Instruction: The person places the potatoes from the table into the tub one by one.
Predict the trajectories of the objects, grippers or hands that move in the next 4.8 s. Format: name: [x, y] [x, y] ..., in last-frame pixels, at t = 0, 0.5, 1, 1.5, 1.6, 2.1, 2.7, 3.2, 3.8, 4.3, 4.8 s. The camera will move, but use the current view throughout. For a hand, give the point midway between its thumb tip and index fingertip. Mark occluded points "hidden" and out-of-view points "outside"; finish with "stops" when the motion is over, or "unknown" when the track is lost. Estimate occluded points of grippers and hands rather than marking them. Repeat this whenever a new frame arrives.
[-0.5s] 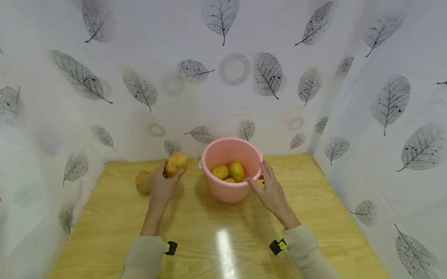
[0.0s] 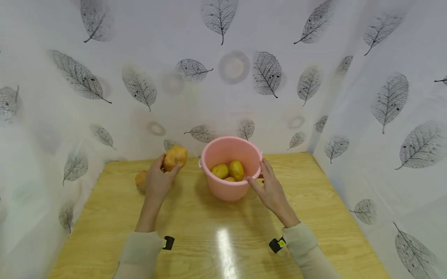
orange-brown potato: [175, 157] [175, 151] [182, 148] [204, 149] [208, 149] [229, 154] [241, 159] [242, 177] stops
left hand: [171, 159] [171, 153] [179, 151] [201, 151] [206, 151] [229, 154] [239, 160] [240, 161] [221, 154] [191, 154] [160, 162]

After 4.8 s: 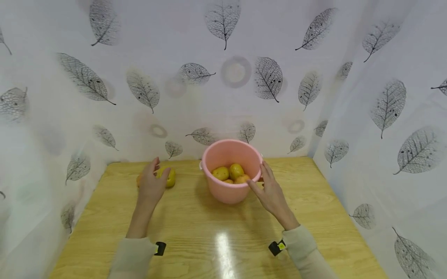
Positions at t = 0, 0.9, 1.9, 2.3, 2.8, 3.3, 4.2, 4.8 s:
brown potato with gray patch: [140, 181] [140, 181] [147, 182] [148, 182] [148, 181] [150, 179] [143, 177] [140, 169]
left hand: [162, 164] [135, 175] [140, 184] [146, 184] [144, 186] [144, 184] [138, 180] [135, 173]

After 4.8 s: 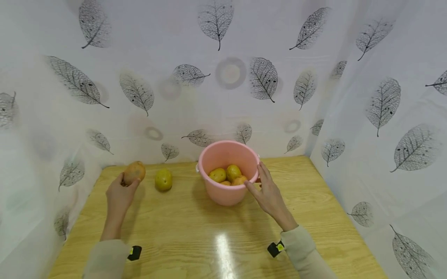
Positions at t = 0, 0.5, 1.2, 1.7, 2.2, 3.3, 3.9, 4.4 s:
brown potato with gray patch: [134, 173] [130, 165] [123, 157] [133, 155] [154, 152] [203, 151] [222, 155] [224, 158]
left hand: [130, 177] [125, 168] [118, 159] [128, 157] [149, 153] [200, 153] [222, 154] [223, 159]

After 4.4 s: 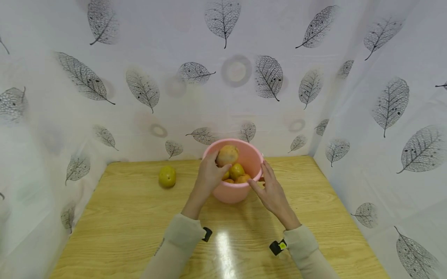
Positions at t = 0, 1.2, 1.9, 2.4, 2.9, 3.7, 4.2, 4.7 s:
brown potato with gray patch: [228, 156] [225, 171] stops
left hand: [227, 157] [212, 156] [175, 158] [159, 159] [158, 162] [162, 172] [164, 176] [168, 177]

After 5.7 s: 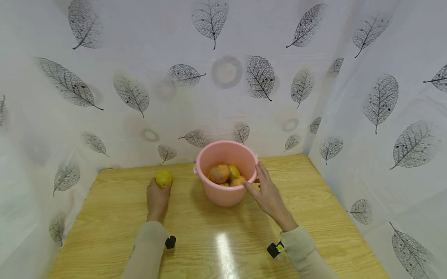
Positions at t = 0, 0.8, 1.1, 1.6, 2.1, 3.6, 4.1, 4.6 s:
yellow-green potato: [163, 178] [163, 180] [161, 176] [154, 170] [148, 168] hidden hidden hidden
left hand: [161, 182] [161, 183] [160, 179] [150, 173] [143, 171] [199, 159] [202, 159] unknown

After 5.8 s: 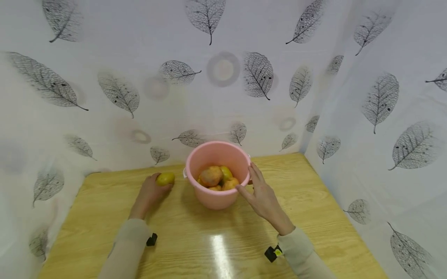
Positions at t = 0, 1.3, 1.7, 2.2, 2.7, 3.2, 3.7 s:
yellow-green potato: [166, 179] [139, 169] [136, 167] [144, 163] [168, 159] [196, 159] [211, 164]
left hand: [166, 179] [138, 168] [136, 165] [146, 161] [171, 158] [198, 159] [214, 163]

